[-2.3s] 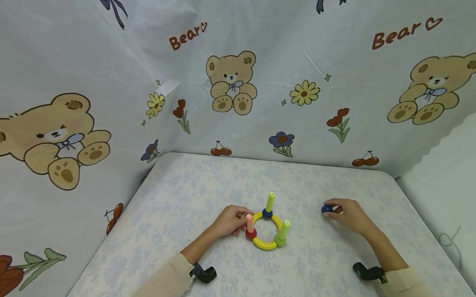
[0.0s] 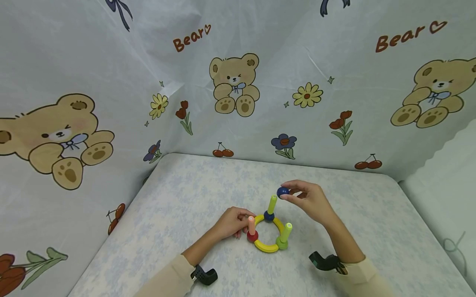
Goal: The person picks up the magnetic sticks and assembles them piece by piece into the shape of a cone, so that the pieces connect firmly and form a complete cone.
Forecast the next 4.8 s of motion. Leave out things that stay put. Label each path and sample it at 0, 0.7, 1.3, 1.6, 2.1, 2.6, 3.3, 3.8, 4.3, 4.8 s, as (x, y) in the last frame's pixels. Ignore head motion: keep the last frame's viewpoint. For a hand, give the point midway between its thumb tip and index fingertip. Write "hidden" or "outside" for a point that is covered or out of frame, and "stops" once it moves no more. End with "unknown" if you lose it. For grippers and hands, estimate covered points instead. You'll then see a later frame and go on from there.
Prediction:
blue magnetic ball: (283, 193) (278, 192) (277, 192) (276, 193) (271, 199) (268, 205) stops
light green magnetic stick: (272, 205) (273, 205) (272, 205) (272, 206) (270, 209) (268, 213) stops
left hand: (258, 220) (256, 216) (255, 230) (259, 230) (262, 228) (263, 227) (262, 225) (259, 212) (265, 203) (269, 207)
right hand: (285, 192) (281, 192) (281, 190) (280, 193) (277, 198) (272, 205) (273, 204) (293, 205) (298, 227) (290, 231)

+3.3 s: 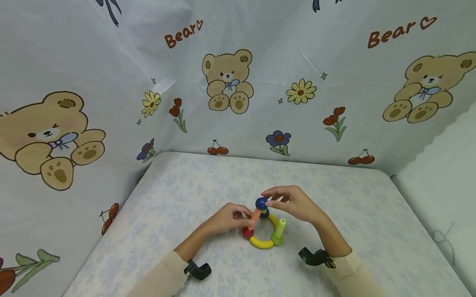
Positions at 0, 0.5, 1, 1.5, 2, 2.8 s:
left hand: (257, 222) (254, 210) (260, 200) (264, 204) (264, 204) (267, 207)
right hand: (268, 200) (288, 202) (293, 223) (285, 227) (280, 227) (276, 223)

